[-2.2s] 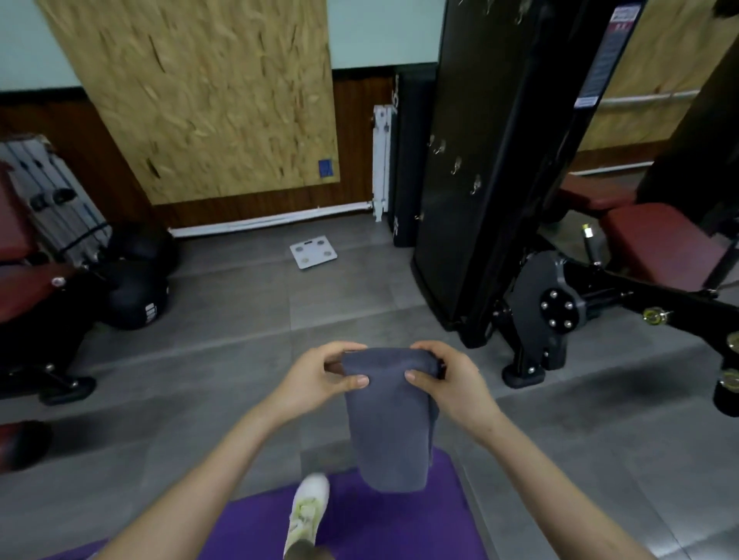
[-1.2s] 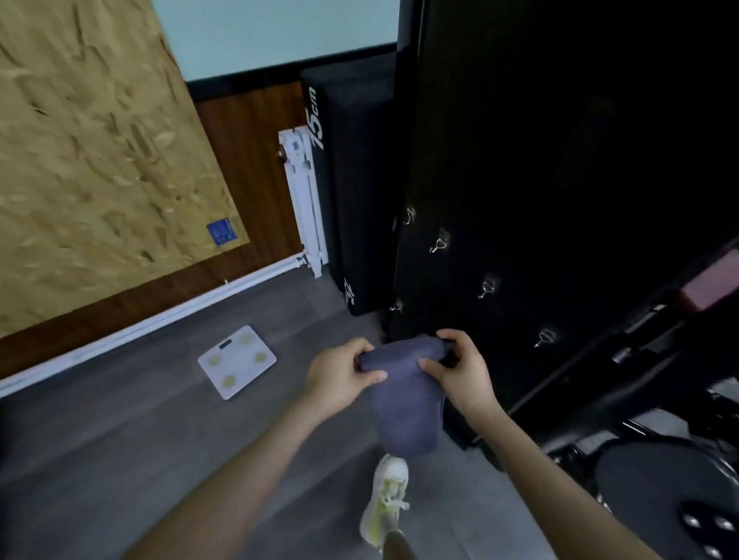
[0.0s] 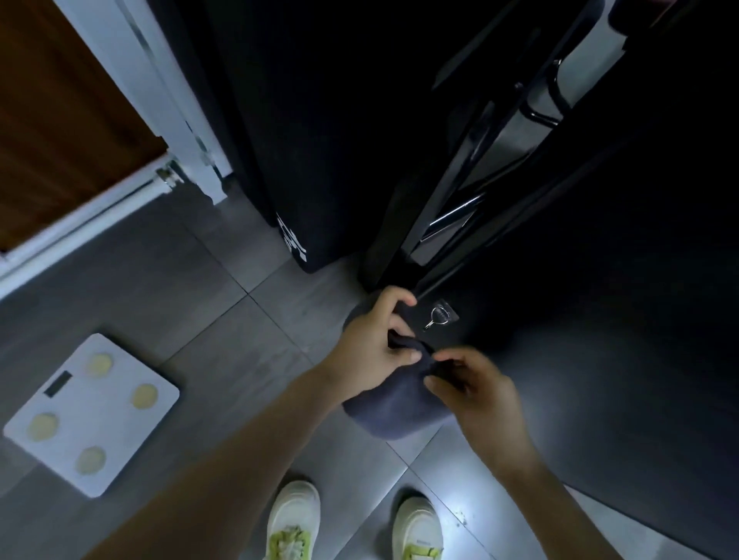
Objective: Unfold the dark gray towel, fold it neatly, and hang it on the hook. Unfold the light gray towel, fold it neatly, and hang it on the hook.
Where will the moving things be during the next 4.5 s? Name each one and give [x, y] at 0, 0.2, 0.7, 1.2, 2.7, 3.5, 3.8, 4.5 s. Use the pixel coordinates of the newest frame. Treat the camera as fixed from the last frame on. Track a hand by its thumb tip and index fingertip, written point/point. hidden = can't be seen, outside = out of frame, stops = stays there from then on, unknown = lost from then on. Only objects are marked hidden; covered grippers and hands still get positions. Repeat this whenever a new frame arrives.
dark gray towel: [393, 395] [409, 378] [424, 349] [422, 339] [420, 353] stops
left hand: [417, 355]/[417, 308] [425, 326]/[419, 293] [430, 299]/[410, 287] [432, 311]/[428, 310] [431, 378]/[432, 382] unknown
right hand: [430, 381]/[432, 363] [445, 360]/[444, 348] [454, 374]/[451, 339] [435, 346]/[437, 322] [530, 489]/[511, 472] unknown

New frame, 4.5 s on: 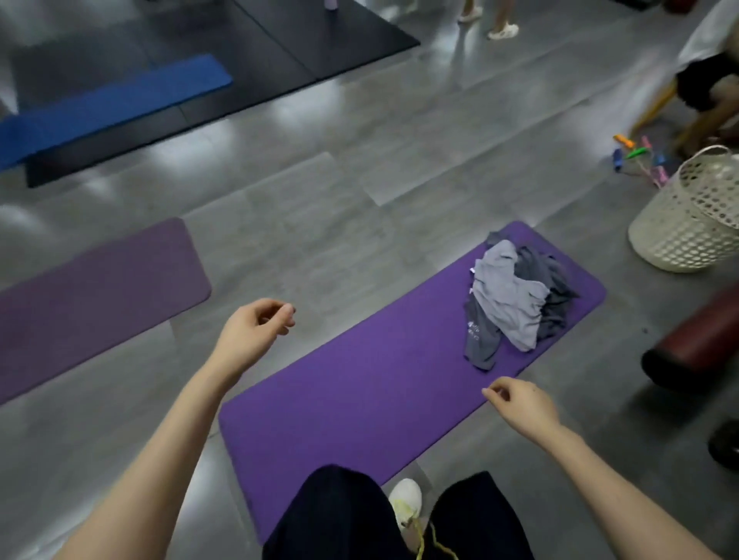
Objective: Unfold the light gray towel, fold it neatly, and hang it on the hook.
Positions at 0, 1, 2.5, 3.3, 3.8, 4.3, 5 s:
light gray towel: [508, 293] [508, 293] [501, 292] [466, 279] [392, 342] [365, 381] [364, 390]
left hand: [290, 306]/[296, 316] [426, 97]/[421, 102] [521, 289]/[526, 287] [469, 287]/[475, 295] [407, 345]/[409, 348] [383, 364]/[385, 365] [377, 402]/[389, 411]
right hand: [482, 387]/[488, 394] [453, 211]/[452, 221] [478, 320]/[476, 324] [463, 294]/[480, 306] [397, 349]/[394, 346] [352, 392]/[353, 390] [352, 410]/[357, 420]

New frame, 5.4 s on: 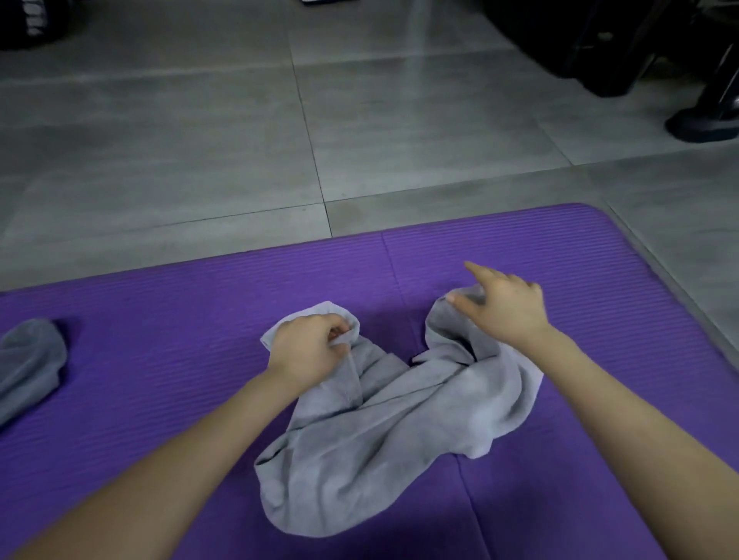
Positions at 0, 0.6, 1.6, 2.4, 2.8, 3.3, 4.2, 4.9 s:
light gray towel: [393, 421] [387, 411] [390, 447] [489, 442] [641, 367] [555, 358] [451, 357] [436, 380]
left hand: [341, 332]/[348, 331] [283, 261]/[281, 260] [518, 253]/[486, 235] [574, 261]/[549, 215] unknown
right hand: [447, 293]/[467, 265] [569, 174]/[566, 168] [539, 316]/[525, 187] outside outside outside [380, 319]/[374, 299] [422, 298]/[425, 291]

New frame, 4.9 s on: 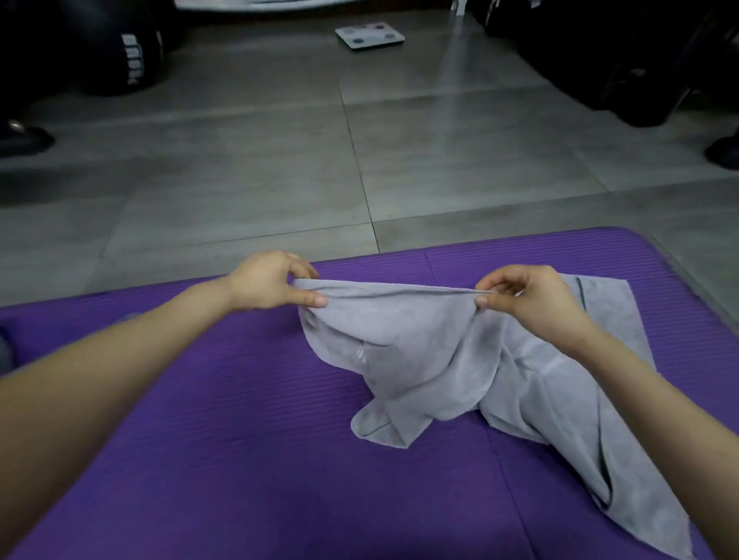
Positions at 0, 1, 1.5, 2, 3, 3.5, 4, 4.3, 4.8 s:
light gray towel: [485, 369] [396, 366] [388, 358] [372, 340] [352, 380] [358, 387] [320, 389] [319, 401] [309, 382]
left hand: [335, 307]/[319, 300] [192, 367]/[191, 348] [213, 497]/[213, 474] [139, 448]/[147, 425] [142, 554]/[136, 551] [133, 499]/[128, 486] [71, 462]/[87, 448] [153, 347]/[160, 335] [135, 292]/[114, 290]
right hand: [471, 300]/[475, 293] [384, 331]/[376, 315] [371, 446]/[366, 430] [362, 369]/[353, 355] [320, 480]/[340, 483] [280, 524]/[302, 503] [257, 448]/[263, 425] [285, 322]/[293, 304] [286, 281]/[295, 277]

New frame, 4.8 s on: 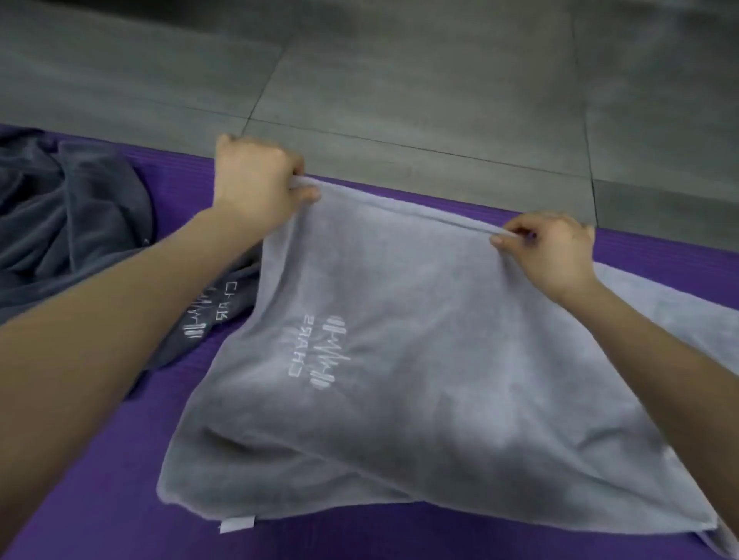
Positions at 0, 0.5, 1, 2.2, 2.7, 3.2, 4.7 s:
light gray towel: [497, 375] [560, 397] [567, 438] outside outside outside [587, 409]
left hand: [312, 184]/[287, 173] [444, 367]/[464, 355] outside outside outside outside/[696, 420] outside
right hand: [494, 231]/[502, 228] [655, 402]/[648, 396] outside outside outside outside outside/[591, 535]

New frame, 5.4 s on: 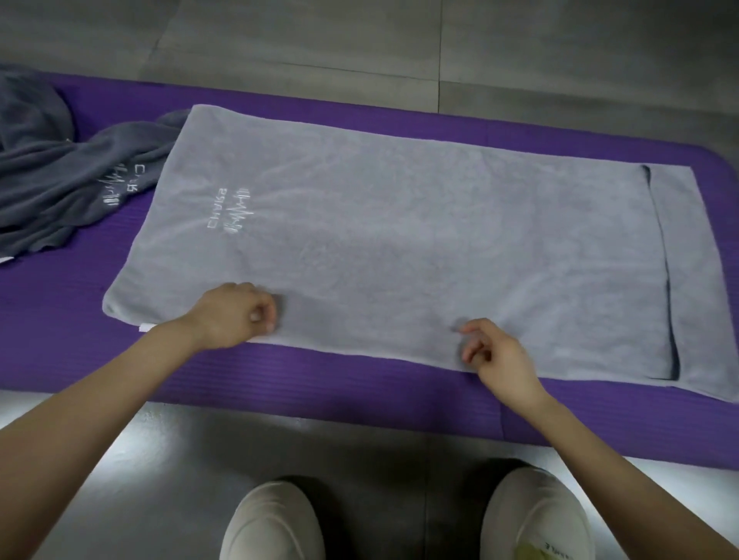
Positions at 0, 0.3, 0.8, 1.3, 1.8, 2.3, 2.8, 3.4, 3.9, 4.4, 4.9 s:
light gray towel: [421, 248] [421, 248] [421, 248] [421, 248] [421, 248] [368, 265] [351, 259] [393, 266] [530, 277] [619, 274] [577, 275]
left hand: [274, 324]/[273, 324] [374, 347]/[378, 339] [374, 359]/[375, 363] [299, 289]/[303, 290] [146, 255]/[134, 248] [164, 256]/[148, 245] [165, 255]/[151, 247] [132, 246]/[143, 245] [428, 207]/[416, 196] outside [625, 203]/[609, 214]
right hand: [485, 351]/[459, 333] [467, 363]/[470, 351] [490, 362]/[482, 372] [468, 299]/[460, 295] [273, 198]/[275, 186] [196, 119]/[214, 92] [199, 102]/[209, 103] [309, 117]/[313, 110] [628, 162]/[622, 157] outside [699, 324]/[696, 333]

